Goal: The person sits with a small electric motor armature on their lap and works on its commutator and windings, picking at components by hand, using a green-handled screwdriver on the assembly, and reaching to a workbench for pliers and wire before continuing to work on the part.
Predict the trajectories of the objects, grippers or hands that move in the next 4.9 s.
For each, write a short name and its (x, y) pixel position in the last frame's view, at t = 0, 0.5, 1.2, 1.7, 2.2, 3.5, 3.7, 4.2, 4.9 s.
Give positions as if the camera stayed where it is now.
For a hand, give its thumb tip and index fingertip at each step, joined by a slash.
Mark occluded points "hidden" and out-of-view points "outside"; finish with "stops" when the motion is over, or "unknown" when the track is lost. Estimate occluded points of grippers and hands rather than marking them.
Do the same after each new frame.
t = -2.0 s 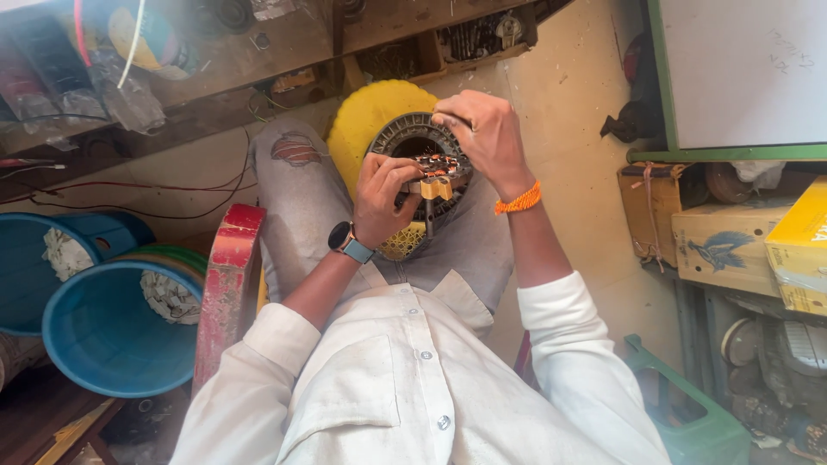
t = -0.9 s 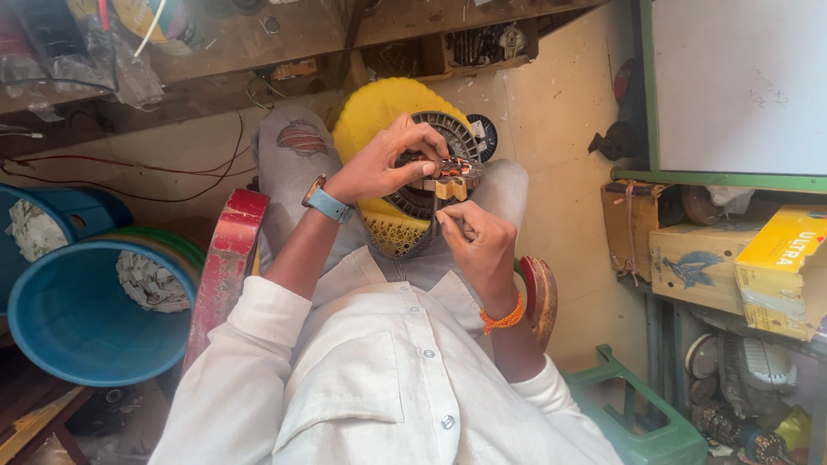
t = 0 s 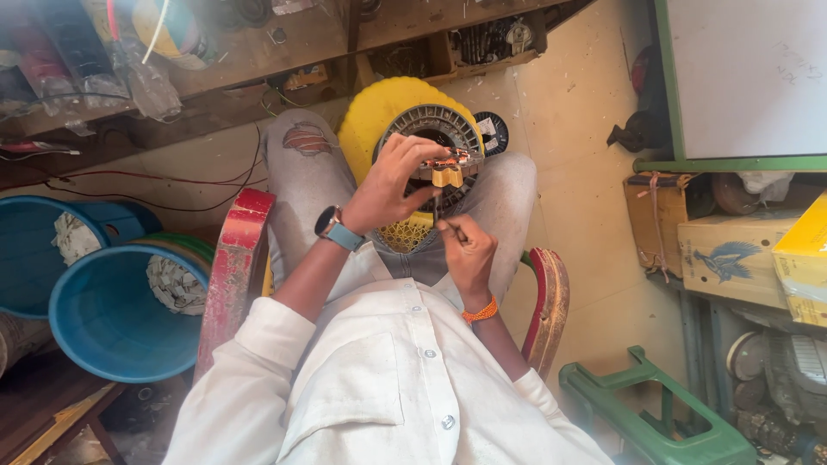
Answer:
motor armature with copper windings and shaft: (446, 169) (437, 129) (432, 139) (442, 143) (445, 156) (439, 137) stops
green-handled screwdriver: hidden hidden hidden outside hidden (488, 103) (487, 106) (471, 99) (478, 115)
left hand: (436, 193)/(445, 153) (437, 130)/(429, 96) (429, 148)/(422, 125) (441, 152)/(430, 136) (442, 172)/(441, 137) (444, 150)/(434, 125) (447, 150)/(435, 125) (449, 146)/(438, 122) (444, 146)/(430, 125)
right hand: (437, 220)/(439, 227) (448, 185)/(447, 189) (477, 217)/(479, 210) outside unknown

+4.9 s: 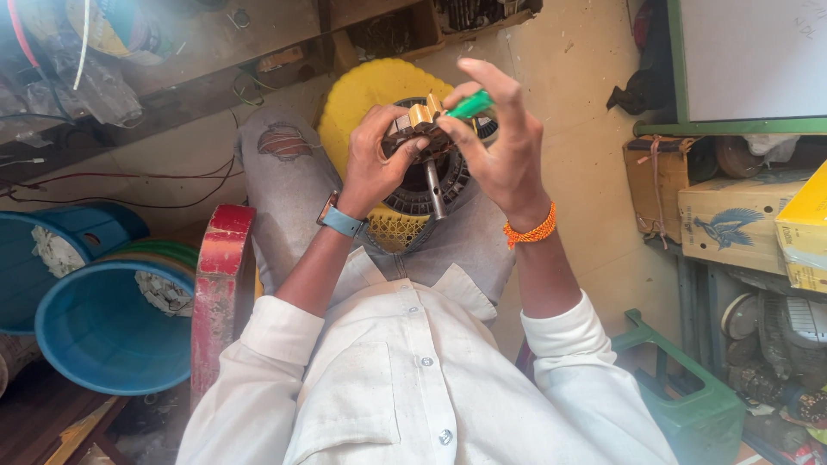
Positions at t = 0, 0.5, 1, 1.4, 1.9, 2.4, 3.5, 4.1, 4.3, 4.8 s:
motor armature with copper windings and shaft: (419, 128) (426, 128) (440, 174) (438, 175) (447, 186) (449, 190) (449, 185) stops
green-handled screwdriver: (465, 108) (473, 110) (537, 210) (515, 199) (510, 207) (514, 224) (484, 193) (506, 192) (489, 225) (510, 187)
left hand: (431, 137)/(414, 114) (428, 141)/(416, 115) (423, 192)/(433, 164) (418, 196)/(432, 165) (441, 209)/(433, 187) (442, 209)/(435, 189) (439, 206)/(434, 184) (443, 206)/(433, 181) stops
right hand: (443, 118)/(471, 65) (454, 120)/(482, 72) (522, 218)/(574, 195) (504, 210)/(545, 180) (494, 208)/(525, 180) (493, 223)/(526, 200) (456, 199)/(464, 174) (477, 191)/(489, 174) (454, 209)/(461, 197) (487, 189)/(498, 175)

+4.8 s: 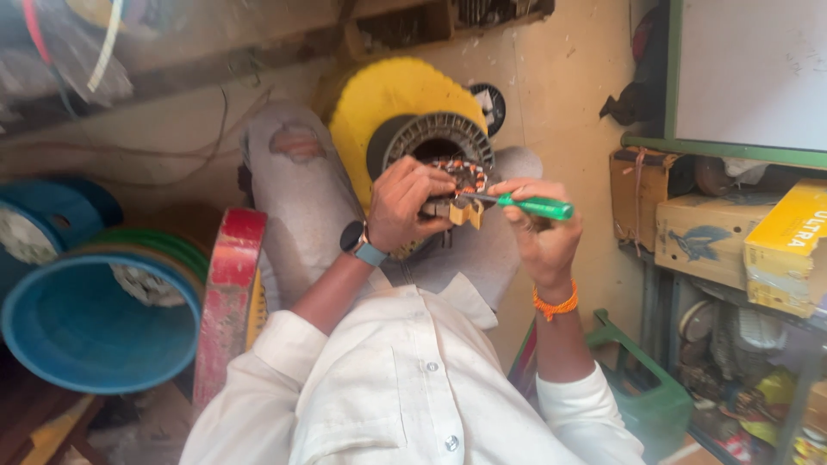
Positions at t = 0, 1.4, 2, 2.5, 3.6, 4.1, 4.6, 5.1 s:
motor armature with copper windings and shaft: (460, 191) (451, 167) (440, 164) (435, 142) (433, 140) (448, 142) (441, 135) (433, 134)
green-handled screwdriver: (522, 203) outside stops
blue and silver marker pen: hidden outside outside outside (716, 10) (526, 214) (494, 190) (491, 172)
left hand: (448, 218)/(445, 189) (476, 147)/(450, 149) (446, 167)/(439, 141) (441, 147)/(427, 124) (440, 148)/(422, 123) (440, 153)/(428, 110) (443, 132)/(429, 112) (445, 133)/(430, 111)
right hand: (506, 208)/(517, 194) outside outside outside outside (503, 188)/(515, 160) (460, 150)/(475, 143) (455, 132)/(471, 125)

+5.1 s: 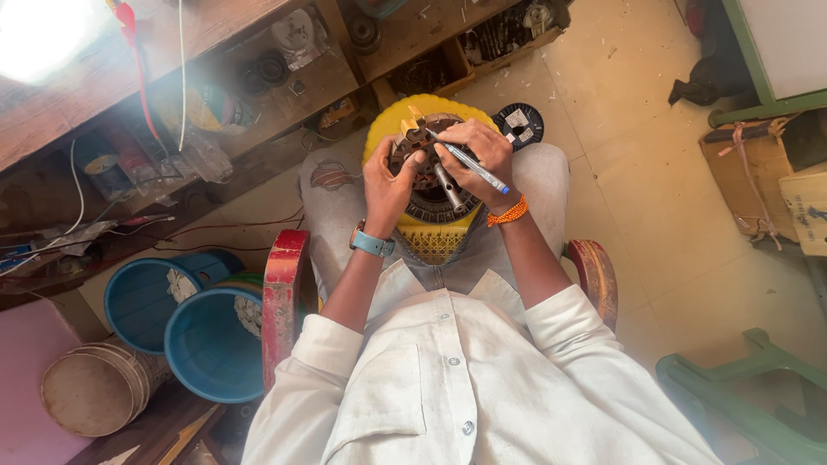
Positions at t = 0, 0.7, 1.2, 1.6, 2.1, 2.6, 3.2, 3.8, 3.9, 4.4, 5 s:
motor armature with copper windings and shaft: (421, 146) (422, 147) (425, 146) (443, 173) stops
blue and silver marker pen: (469, 163) (468, 167) (477, 170) (559, 5) (575, 168) (643, 148) (558, 94) (497, 51) outside hidden hidden
blue pen cap: outside outside outside outside outside outside (462, 107) (424, 88) (415, 37) hidden hidden
left hand: (429, 142)/(417, 129) (431, 144)/(417, 135) (430, 149)/(416, 138) (438, 190)/(441, 160) outside outside (455, 97)/(478, 101) (443, 86)/(433, 28) (428, 74)/(408, 14) (370, 237)/(366, 226) (390, 210)/(388, 189)
right hand: (428, 136)/(436, 126) (426, 142)/(431, 130) (443, 142)/(449, 131) outside (568, 160)/(556, 156) (628, 142)/(623, 134) (530, 103)/(526, 87) (463, 50)/(456, 57) outside (475, 56)/(456, 57) (497, 174)/(494, 148)

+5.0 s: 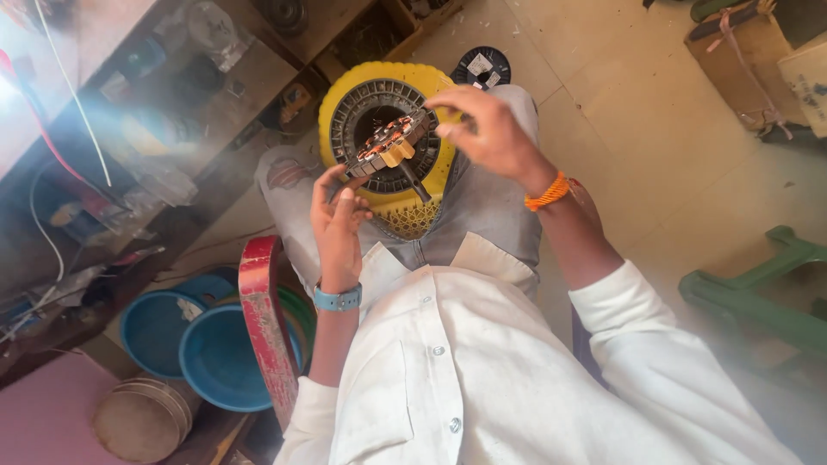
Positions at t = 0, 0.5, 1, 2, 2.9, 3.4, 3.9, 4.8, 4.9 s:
motor armature with copper windings and shaft: (389, 145) (388, 141) (384, 137) (386, 132) (383, 128) (383, 135) (379, 135) (377, 147) (377, 149)
left hand: (349, 191)/(344, 170) (333, 142)/(339, 115) (340, 181)/(345, 171) (379, 178)/(389, 158) (389, 167)/(382, 141) (380, 150)/(375, 138) (343, 152)/(340, 144) (363, 139)/(321, 85) (366, 126)/(332, 60)
right hand: (444, 128)/(435, 102) (428, 167)/(429, 141) (434, 184)/(421, 168) (402, 198)/(399, 199) (412, 111)/(414, 107) (410, 117)/(418, 117) (420, 107)/(429, 105) (327, 105)/(347, 86) (335, 108)/(351, 97)

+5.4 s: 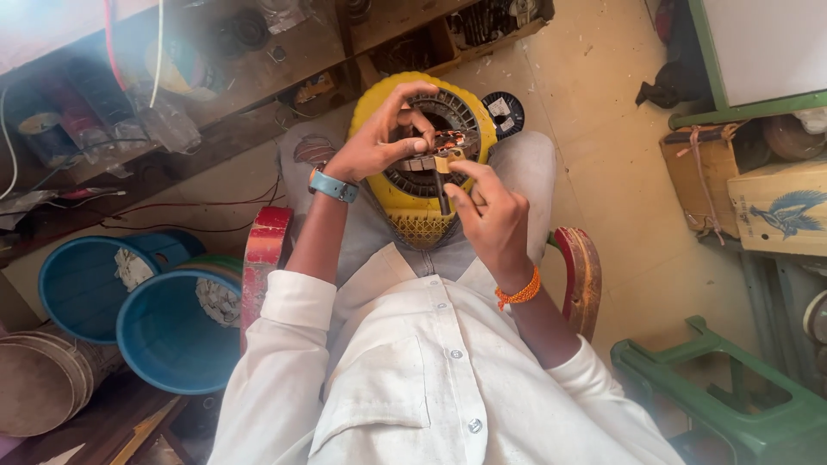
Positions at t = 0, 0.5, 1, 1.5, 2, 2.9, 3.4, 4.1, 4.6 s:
left hand: (442, 143)/(448, 74) (445, 147)/(446, 60) (444, 147)/(454, 72) (444, 149)/(455, 122) (436, 175)/(449, 129) (429, 162)/(440, 139) (415, 132)/(382, 73) (435, 146)/(449, 116) (436, 169)/(445, 130)
right hand: (449, 185)/(457, 166) (443, 205)/(451, 199) (423, 219)/(427, 212) (450, 214)/(445, 212) (454, 218)/(452, 214) (461, 117)/(462, 113) (400, 67)/(412, 61) (458, 196)/(463, 199) (489, 190)/(492, 192)

